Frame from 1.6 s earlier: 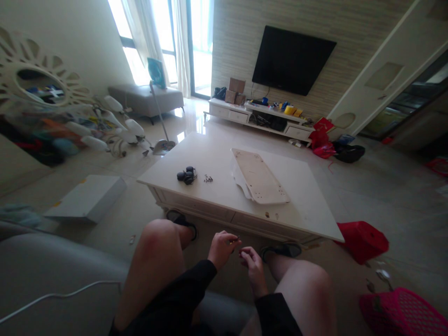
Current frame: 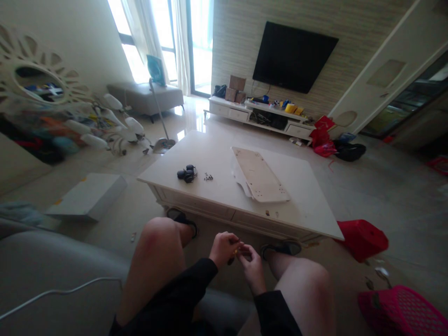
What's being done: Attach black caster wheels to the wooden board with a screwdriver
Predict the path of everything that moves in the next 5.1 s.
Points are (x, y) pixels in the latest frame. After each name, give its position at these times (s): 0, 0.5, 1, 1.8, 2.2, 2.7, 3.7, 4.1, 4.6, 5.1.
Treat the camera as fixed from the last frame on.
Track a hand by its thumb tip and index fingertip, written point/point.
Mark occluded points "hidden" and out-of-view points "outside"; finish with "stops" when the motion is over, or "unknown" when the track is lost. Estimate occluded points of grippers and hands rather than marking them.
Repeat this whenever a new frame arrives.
yellow and black screwdriver: (235, 254) (233, 272) (234, 274) (235, 263) (235, 262) (236, 257) (235, 263) stops
left hand: (241, 244)/(239, 244) (244, 241)/(239, 245) (246, 241)/(242, 245) (245, 240)/(243, 244) (246, 243)/(244, 243) (247, 244)/(245, 244) (245, 247)/(246, 246) (250, 250)/(246, 248) stops

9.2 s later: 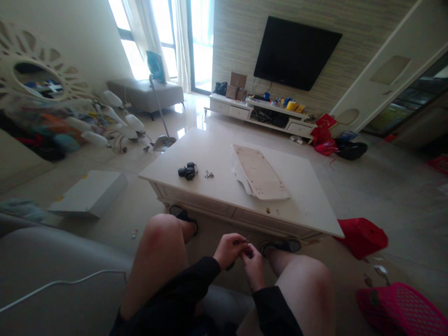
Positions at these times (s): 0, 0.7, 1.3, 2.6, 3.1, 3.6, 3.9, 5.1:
yellow and black screwdriver: (233, 261) (233, 262) (227, 254) hidden hidden (233, 259) (230, 257) (225, 257)
left hand: (248, 245)/(247, 246) (248, 245)/(247, 246) (233, 223)/(231, 227) (259, 194)/(253, 195) unknown
right hand: (238, 248)/(239, 250) (238, 248)/(239, 249) (232, 258)/(225, 240) (226, 251)/(222, 247) unknown

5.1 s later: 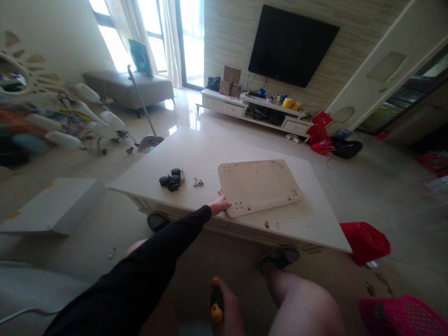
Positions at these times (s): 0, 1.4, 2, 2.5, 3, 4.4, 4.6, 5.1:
yellow and black screwdriver: (216, 296) (225, 279) (248, 208) (260, 205) (278, 196) (270, 198) stops
right hand: (204, 300)/(209, 283) (214, 282)/(216, 273) (240, 206)/(242, 205) (252, 202)/(253, 202) (273, 195)/(273, 193) (271, 192)/(266, 197) stops

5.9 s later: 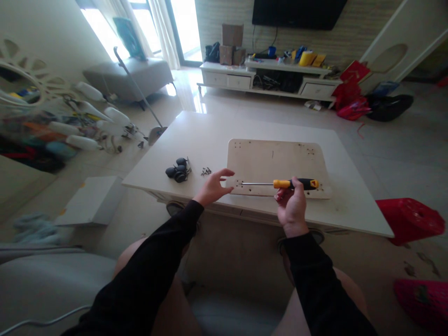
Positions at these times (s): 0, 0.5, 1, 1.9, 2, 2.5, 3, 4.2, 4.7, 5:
yellow and black screwdriver: (286, 184) (288, 184) (289, 185) (279, 172) (279, 171) (273, 172) (270, 173) (264, 172) stops
black caster wheel: (180, 176) hidden hidden (236, 178) (236, 179) (237, 179) stops
small metal screw: (242, 184) (243, 186) (242, 186) (252, 180) (252, 180) (250, 181) (247, 183) (247, 180) hidden hidden
right hand: (293, 176)/(284, 184) (294, 177)/(285, 182) (296, 177)/(287, 182) (274, 169)/(283, 171) (273, 168)/(281, 169) (266, 169)/(276, 172) (262, 170)/(272, 173) (257, 172)/(265, 170) stops

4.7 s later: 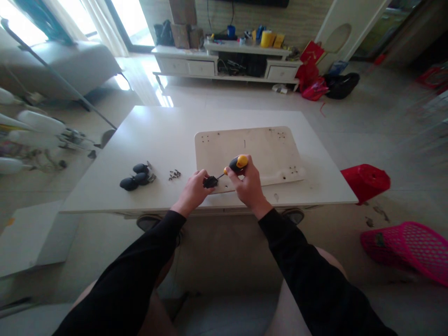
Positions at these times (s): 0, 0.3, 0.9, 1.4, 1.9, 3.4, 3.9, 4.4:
yellow and black screwdriver: (233, 167) (233, 167) (230, 165) (224, 165) (222, 163) stops
left hand: (213, 189)/(209, 182) (213, 188)/(208, 182) (208, 186)/(212, 178) (210, 185)/(213, 178) (209, 186)/(212, 179) (209, 187)/(214, 179) (208, 187)/(214, 176) (206, 186)/(211, 173)
right hand: (226, 167)/(235, 165) (224, 167)/(234, 164) (223, 170)/(227, 154) (227, 171)/(217, 150) (226, 166)/(216, 152) (225, 165)/(221, 158) (225, 164)/(220, 159) (222, 163)/(218, 162)

